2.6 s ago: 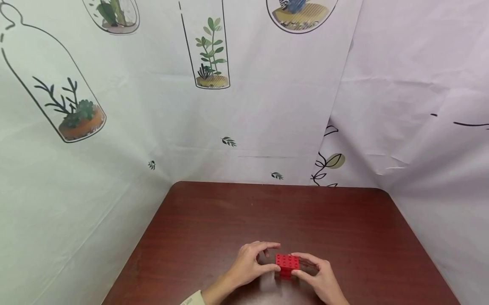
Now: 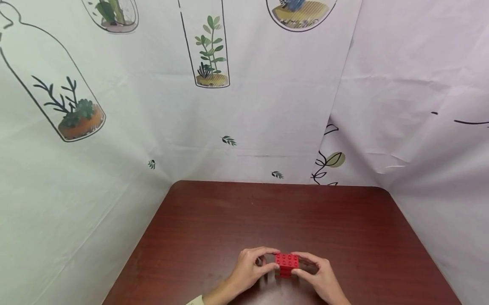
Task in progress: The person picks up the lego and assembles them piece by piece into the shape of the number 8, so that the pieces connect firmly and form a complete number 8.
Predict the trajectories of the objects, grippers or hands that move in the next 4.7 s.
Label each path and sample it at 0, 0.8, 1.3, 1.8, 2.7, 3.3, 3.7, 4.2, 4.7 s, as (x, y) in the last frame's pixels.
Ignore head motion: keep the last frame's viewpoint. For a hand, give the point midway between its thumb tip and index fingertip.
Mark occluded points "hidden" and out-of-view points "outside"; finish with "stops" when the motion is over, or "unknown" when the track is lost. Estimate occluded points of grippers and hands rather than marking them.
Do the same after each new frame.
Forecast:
red lego brick: (287, 260) (287, 260) (287, 260) (287, 260) (283, 254) (278, 240) (276, 233) (275, 228) (274, 225)
red, green and yellow lego stack: (286, 273) (286, 273) (286, 272) (286, 272) (283, 269) (277, 257) (276, 251) (276, 245) (274, 241)
left hand: (277, 264) (277, 265) (275, 267) (275, 267) (271, 264) (266, 252) (264, 245) (264, 240) (264, 239)
right hand: (289, 266) (289, 267) (293, 269) (294, 269) (290, 267) (283, 254) (282, 248) (281, 242) (280, 240)

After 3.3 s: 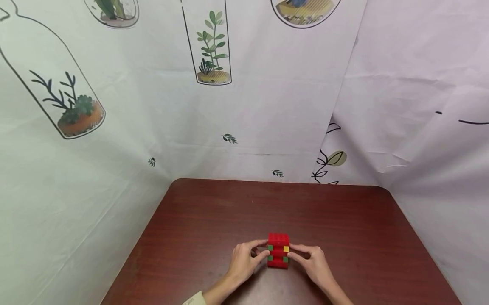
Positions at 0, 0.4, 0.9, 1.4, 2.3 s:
red lego brick: (279, 239) (277, 232) (276, 227) stops
red, green and yellow lego stack: (278, 257) (277, 251) (276, 245) stops
left hand: (267, 251) (265, 244) (265, 239) stops
right hand: (284, 254) (283, 247) (282, 241) stops

